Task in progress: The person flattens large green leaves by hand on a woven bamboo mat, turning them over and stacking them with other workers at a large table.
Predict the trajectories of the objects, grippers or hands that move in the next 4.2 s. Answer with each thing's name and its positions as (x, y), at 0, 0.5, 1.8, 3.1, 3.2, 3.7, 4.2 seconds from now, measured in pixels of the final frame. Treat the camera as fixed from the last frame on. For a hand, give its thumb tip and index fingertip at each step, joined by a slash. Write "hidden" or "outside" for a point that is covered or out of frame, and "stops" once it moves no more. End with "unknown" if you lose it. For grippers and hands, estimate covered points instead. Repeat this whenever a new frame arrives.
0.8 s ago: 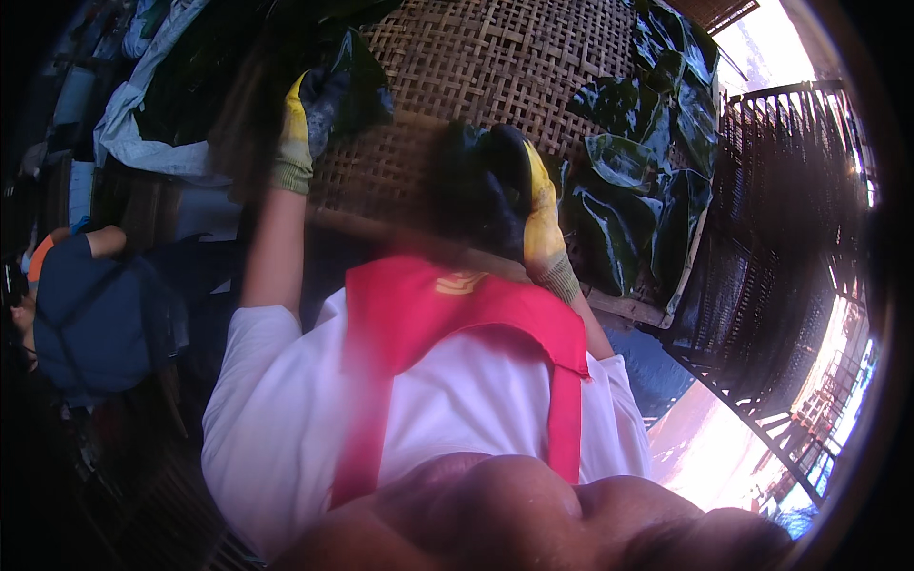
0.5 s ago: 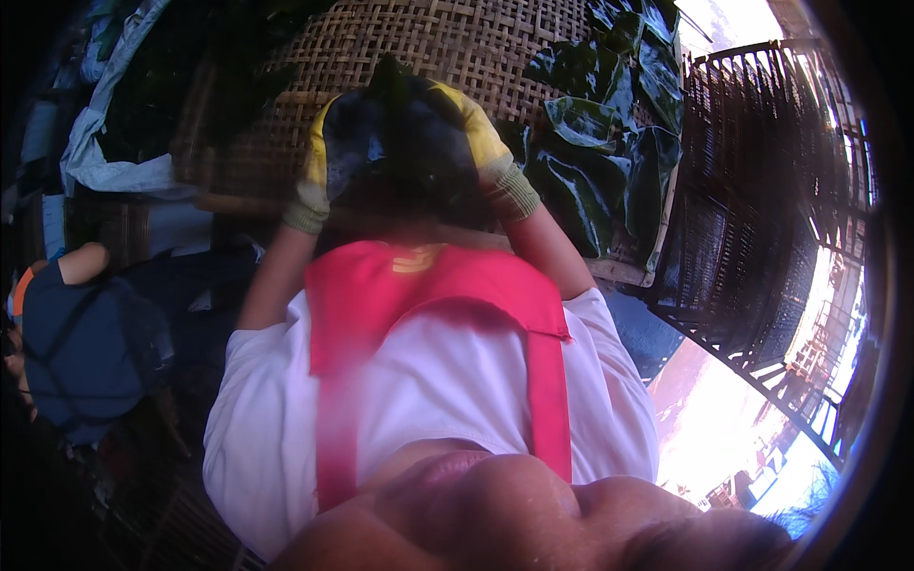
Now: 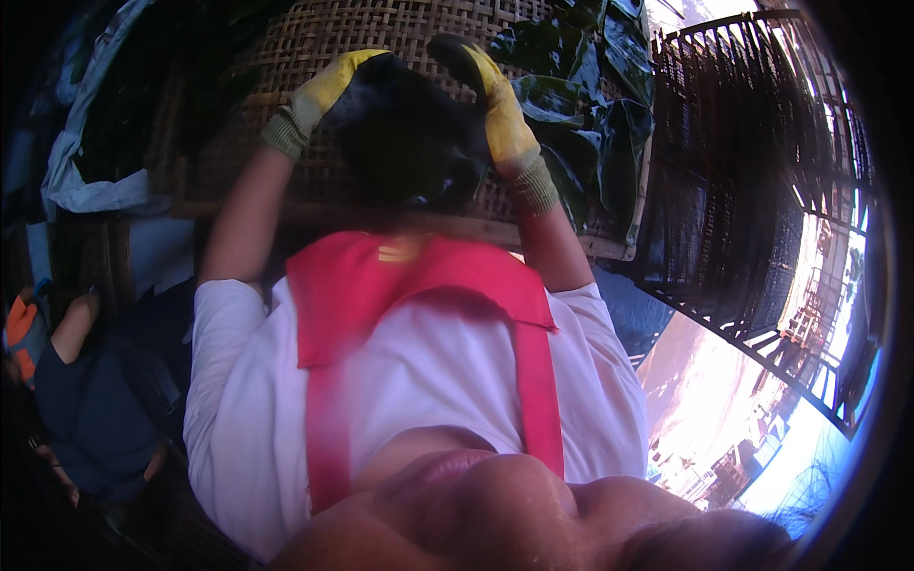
large dark green leaf: (408, 121) (412, 124) (476, 61) (292, 114) stops
small stack of flattened green leaves: (408, 168) (411, 166) (477, 107) (302, 154) stops
large glossy green leaf: hidden hidden hidden (224, 139) (238, 128) (274, 135) (231, 138)
left hand: (373, 90)/(396, 62) (411, 86)/(429, 60) (454, 98)/(464, 80) (190, 118)/(214, 93) (203, 114)/(229, 91) (200, 138)/(217, 116) (183, 126)/(197, 110)
right hand: (448, 88)/(448, 58) (464, 115)/(448, 94) (501, 2)/outside (257, 128)/(270, 89) (268, 123)/(270, 92) (321, 128)/(323, 122) (226, 200)/(221, 161)

